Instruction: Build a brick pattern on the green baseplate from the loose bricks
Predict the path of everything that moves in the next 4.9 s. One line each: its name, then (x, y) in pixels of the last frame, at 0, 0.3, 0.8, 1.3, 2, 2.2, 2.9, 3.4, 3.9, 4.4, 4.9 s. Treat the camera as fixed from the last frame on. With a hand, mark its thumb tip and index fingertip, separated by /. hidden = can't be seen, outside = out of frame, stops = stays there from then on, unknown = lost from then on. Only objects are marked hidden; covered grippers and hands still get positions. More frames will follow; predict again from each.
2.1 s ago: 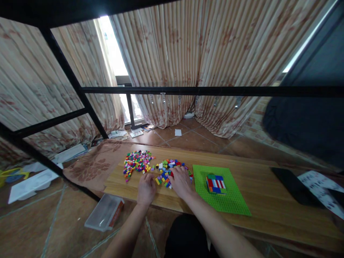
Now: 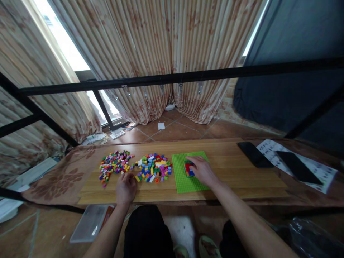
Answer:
right hand: (191, 166)/(184, 159) (192, 162)/(191, 156) (189, 162)/(189, 158) (189, 162)/(188, 159) (193, 156)/(190, 155) (197, 152)/(194, 151) (186, 160)/(186, 158) (174, 165)/(172, 162) (156, 173)/(153, 172) (158, 168)/(155, 168) (174, 166)/(168, 163)

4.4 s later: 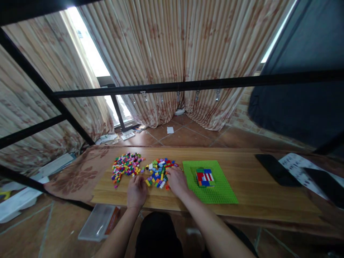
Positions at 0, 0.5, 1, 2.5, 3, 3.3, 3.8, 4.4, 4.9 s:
light blue brick: hidden hidden hidden hidden (203, 164) (209, 172) (204, 173) stops
right hand: (170, 174)/(166, 173) (185, 173)/(180, 169) (172, 176)/(168, 172) (163, 164)/(160, 166) (203, 165)/(198, 161) (212, 172)/(207, 170) (208, 171)/(204, 171) (208, 172)/(205, 171) (209, 168)/(210, 164)

